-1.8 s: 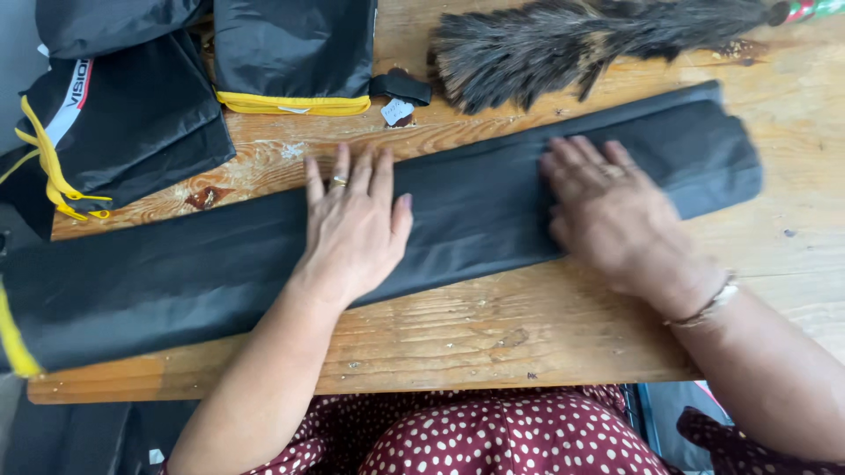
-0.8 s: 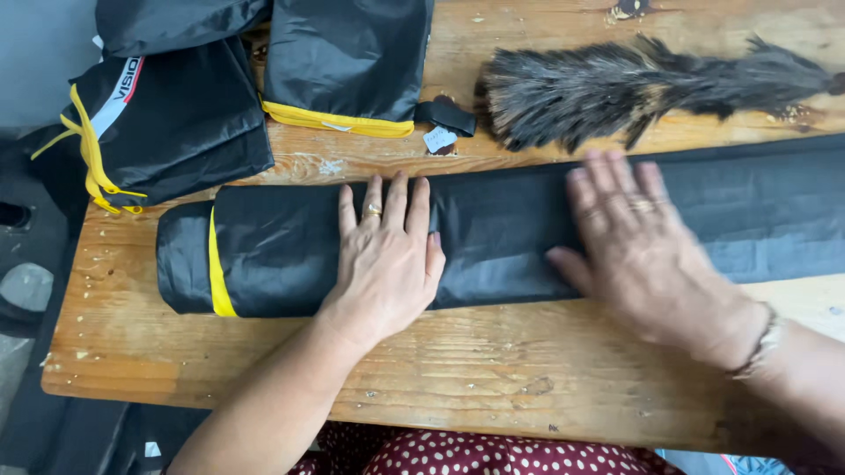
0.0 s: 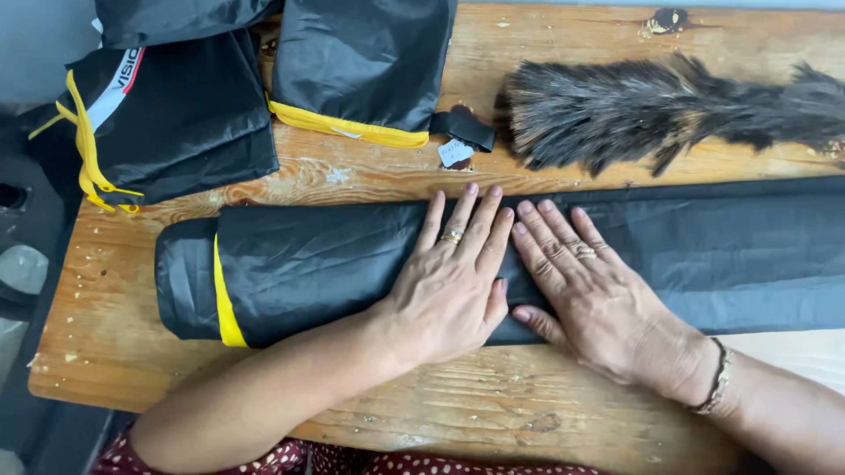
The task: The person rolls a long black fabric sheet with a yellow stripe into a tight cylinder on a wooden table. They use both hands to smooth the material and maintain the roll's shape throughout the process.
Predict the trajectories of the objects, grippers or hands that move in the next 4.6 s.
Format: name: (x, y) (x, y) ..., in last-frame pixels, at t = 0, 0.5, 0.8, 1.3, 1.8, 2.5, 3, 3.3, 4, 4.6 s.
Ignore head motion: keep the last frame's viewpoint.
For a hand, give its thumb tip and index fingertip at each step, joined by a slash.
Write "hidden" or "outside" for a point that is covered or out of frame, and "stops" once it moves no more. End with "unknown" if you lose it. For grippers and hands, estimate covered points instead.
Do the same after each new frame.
long folded black fabric with yellow stripe: (535, 268) (556, 271) (596, 288) (624, 268) (633, 271) (634, 275) (633, 275) (633, 271) (632, 254) (626, 253)
left hand: (507, 287)/(509, 210) (492, 289)/(478, 212) (539, 293)/(531, 221) (487, 265)/(472, 194) (485, 269)/(467, 196) (512, 286)/(504, 208) (508, 281)/(502, 206) (502, 275)/(499, 200) (500, 268)/(491, 193) (498, 269)/(491, 194)
right hand: (515, 312)/(512, 227) (566, 309)/(562, 226) (532, 307)/(530, 235) (556, 274)/(572, 195) (566, 267)/(598, 185) (545, 276)/(583, 188) (553, 265)/(582, 183) (509, 329)/(504, 247) (528, 289)/(532, 205) (530, 291)/(536, 204)

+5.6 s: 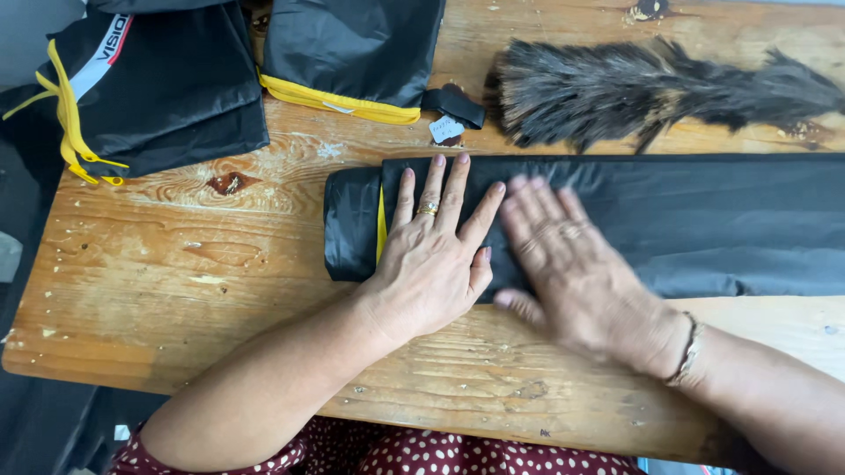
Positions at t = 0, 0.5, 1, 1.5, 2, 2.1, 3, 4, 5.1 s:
long folded black fabric with yellow stripe: (607, 227) (595, 232) (568, 246) (533, 261) (526, 263) (527, 279) (553, 245) (558, 244) (559, 239)
left hand: (486, 254)/(502, 184) (476, 260)/(470, 198) (457, 245)/(458, 177) (481, 272)/(479, 197) (484, 282)/(455, 181) (484, 283)/(453, 181) (496, 253)/(478, 181) (485, 256)/(477, 183) (483, 253)/(476, 181)
right hand: (491, 303)/(502, 201) (524, 241)/(556, 155) (564, 220)/(596, 144) (529, 249)/(544, 167) (576, 255)/(574, 172) (592, 261)/(581, 196) (504, 300)/(508, 212) (544, 223)/(574, 143) (514, 252)/(515, 173)

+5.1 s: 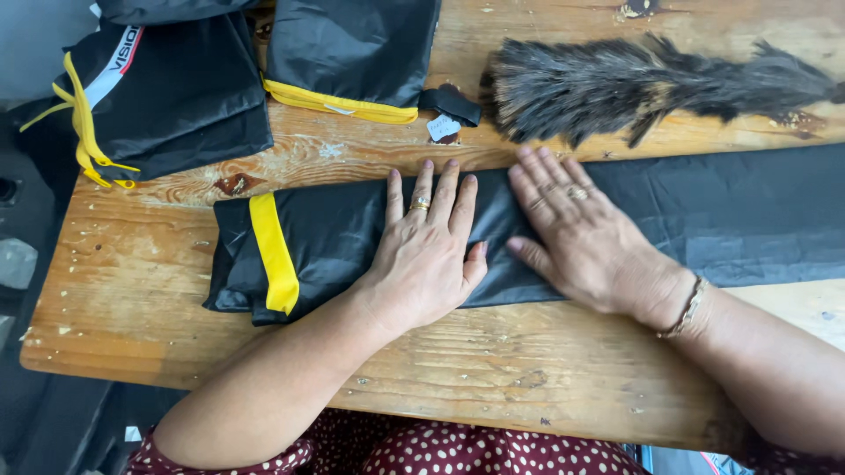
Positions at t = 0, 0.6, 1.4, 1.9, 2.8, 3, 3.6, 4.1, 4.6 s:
long folded black fabric with yellow stripe: (554, 232) (555, 236) (602, 224) (603, 225) (600, 228) (605, 226) stops
left hand: (481, 248)/(473, 178) (476, 232)/(448, 169) (478, 227)/(448, 168) (482, 227)/(449, 168) (484, 233)/(452, 171) (487, 233)/(455, 170) (482, 223)/(453, 169) (472, 221)/(453, 173) (463, 228)/(451, 170)
right hand: (512, 246)/(510, 170) (479, 304)/(472, 222) (469, 326)/(463, 229) (459, 340)/(452, 249) (461, 311)/(455, 210) (464, 344)/(437, 271) (466, 320)/(446, 267) (490, 310)/(470, 272) (466, 307)/(466, 215)

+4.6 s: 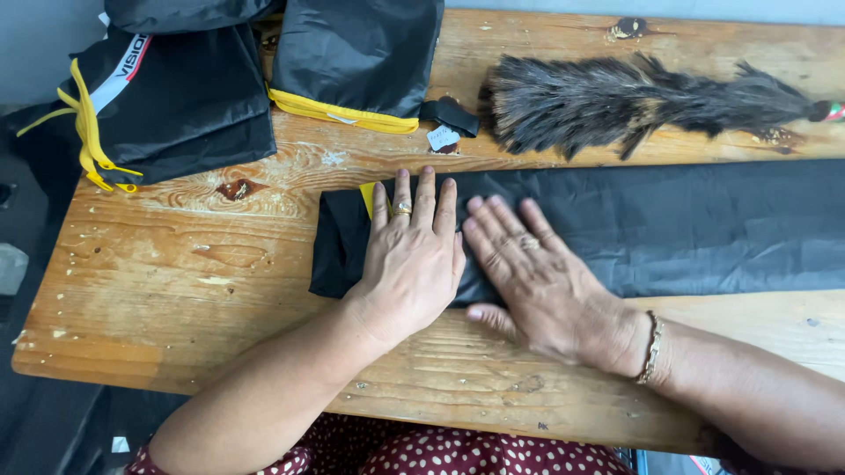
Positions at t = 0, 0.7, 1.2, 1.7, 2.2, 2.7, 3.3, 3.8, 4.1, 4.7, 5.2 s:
long folded black fabric with yellow stripe: (601, 232) (627, 233) (628, 239) (604, 256) (560, 255) (505, 260) (447, 276) (417, 279) (375, 291) (346, 297) (340, 295)
left hand: (461, 237)/(451, 180) (460, 245)/(461, 187) (478, 268)/(481, 203) (480, 257)/(490, 194) (489, 257)/(501, 196) (470, 262)/(479, 199) (467, 281)/(484, 214) (478, 279)/(496, 211) (425, 292)/(441, 233) (406, 299)/(427, 242) (473, 295)/(482, 231)
right hand: (464, 314)/(465, 224) (502, 264)/(528, 179) (514, 267)/(529, 191) (499, 284)/(510, 209) (497, 293)/(504, 218) (514, 270)/(536, 196) (475, 303)/(488, 225) (496, 292)/(511, 220) (550, 264)/(573, 194) (532, 276)/(558, 201) (530, 277)/(562, 199)

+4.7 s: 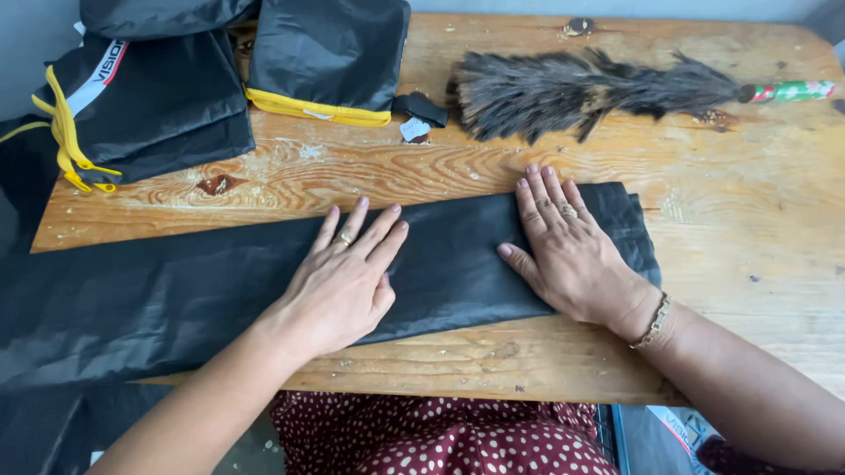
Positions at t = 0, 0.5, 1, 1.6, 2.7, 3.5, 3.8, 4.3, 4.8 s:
long folded black fabric with yellow stripe: (323, 284) (318, 281) (321, 277) (311, 273) (327, 266) (465, 228) (511, 217) (531, 220) (529, 220)
left hand: (382, 282)/(400, 228) (445, 275)/(451, 214) (474, 261)/(479, 197) (478, 259)/(480, 195) (486, 261)/(491, 196) (486, 242)/(476, 180) (484, 241)/(471, 178) (474, 239)/(472, 180) (469, 244)/(472, 181)
right hand: (500, 255)/(520, 184) (498, 256)/(524, 182) (526, 222)/(554, 158) (537, 212)/(546, 155) (587, 191)/(603, 176) (508, 250)/(504, 187) (556, 225)/(572, 189) (505, 245)/(518, 175) (464, 286)/(465, 206)

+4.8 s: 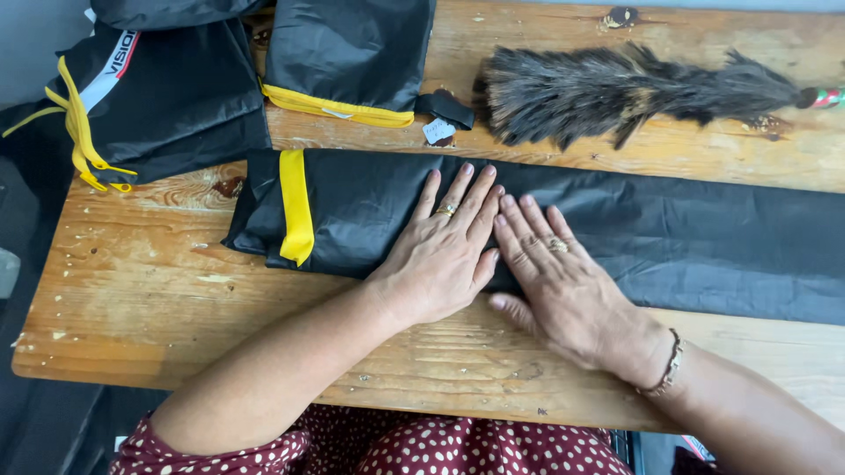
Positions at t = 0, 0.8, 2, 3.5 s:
long folded black fabric with yellow stripe: (561, 235) (564, 228) (558, 211) (558, 205)
left hand: (495, 255)/(501, 190) (490, 245)/(488, 188) (559, 249)/(545, 163) (516, 241)/(515, 163)
right hand: (490, 302)/(494, 219) (544, 235)/(569, 162) (560, 223)/(596, 130) (559, 209)/(596, 133)

